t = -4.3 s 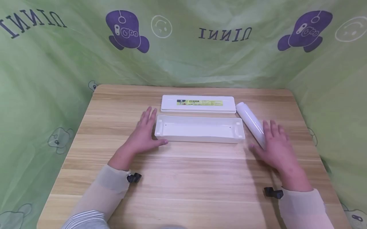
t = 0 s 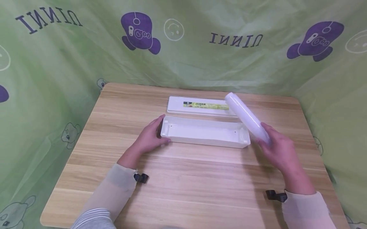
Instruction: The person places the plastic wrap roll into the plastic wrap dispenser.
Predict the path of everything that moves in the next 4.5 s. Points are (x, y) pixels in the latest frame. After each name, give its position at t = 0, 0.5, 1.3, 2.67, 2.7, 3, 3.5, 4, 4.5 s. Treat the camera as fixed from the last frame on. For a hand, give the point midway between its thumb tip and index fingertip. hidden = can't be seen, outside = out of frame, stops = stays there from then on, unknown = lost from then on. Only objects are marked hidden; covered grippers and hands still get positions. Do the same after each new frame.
plastic wrap roll: (253, 124) (250, 123) (242, 124) (233, 126) (233, 126) (231, 127) (228, 128) (223, 128) (219, 128)
right hand: (262, 132) (257, 130) (250, 130) (238, 131) (238, 131) (235, 131) (231, 132) (225, 132) (221, 133)

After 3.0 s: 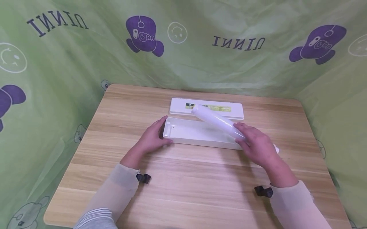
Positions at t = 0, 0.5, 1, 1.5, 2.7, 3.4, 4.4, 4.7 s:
plastic wrap roll: (233, 128) (230, 129) (225, 130) (221, 130) (215, 132) (211, 133) (208, 133) (208, 133)
right hand: (237, 133) (233, 133) (227, 134) (224, 134) (216, 136) (212, 136) stops

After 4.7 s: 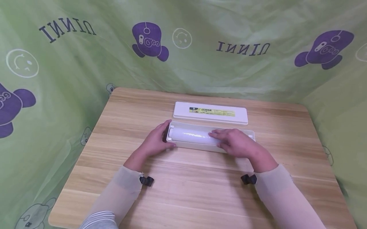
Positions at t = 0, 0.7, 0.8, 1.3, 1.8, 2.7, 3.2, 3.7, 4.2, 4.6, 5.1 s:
right hand: (214, 140) (214, 138) (214, 138) (214, 140) (217, 137) (223, 136) (227, 137) (231, 138) (232, 138) (234, 139) (237, 139)

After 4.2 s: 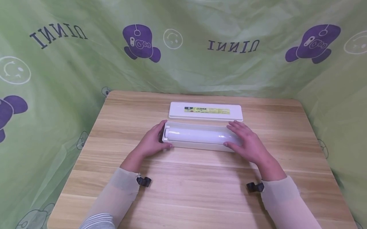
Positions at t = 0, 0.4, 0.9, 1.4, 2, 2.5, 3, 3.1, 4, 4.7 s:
left hand: (170, 133) (170, 133) (170, 133) (170, 133) (170, 133) (170, 133) (170, 132) (170, 132) (167, 120) (165, 114)
right hand: (227, 136) (229, 137) (232, 136) (236, 135) (243, 136) stops

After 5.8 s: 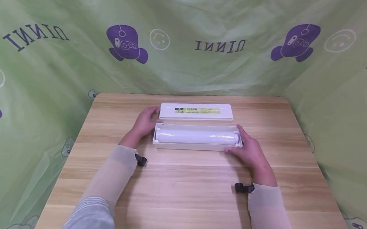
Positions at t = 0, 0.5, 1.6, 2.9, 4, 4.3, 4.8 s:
left hand: (160, 114) (162, 112) (167, 111) (166, 115) (164, 111) stops

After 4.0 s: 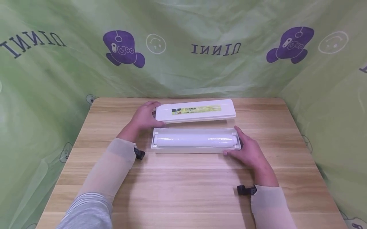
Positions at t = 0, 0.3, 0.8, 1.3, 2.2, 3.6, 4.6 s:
white dispenser lid with yellow-green label: (196, 111) (195, 111) (194, 112) (195, 113) (197, 117) (196, 129) (196, 135)
left hand: (162, 114) (161, 115) (160, 115) (159, 115) (160, 119) (158, 129) (158, 135)
right hand: (231, 139) (232, 138) (234, 127) (232, 116) (233, 115) (233, 130) (233, 137)

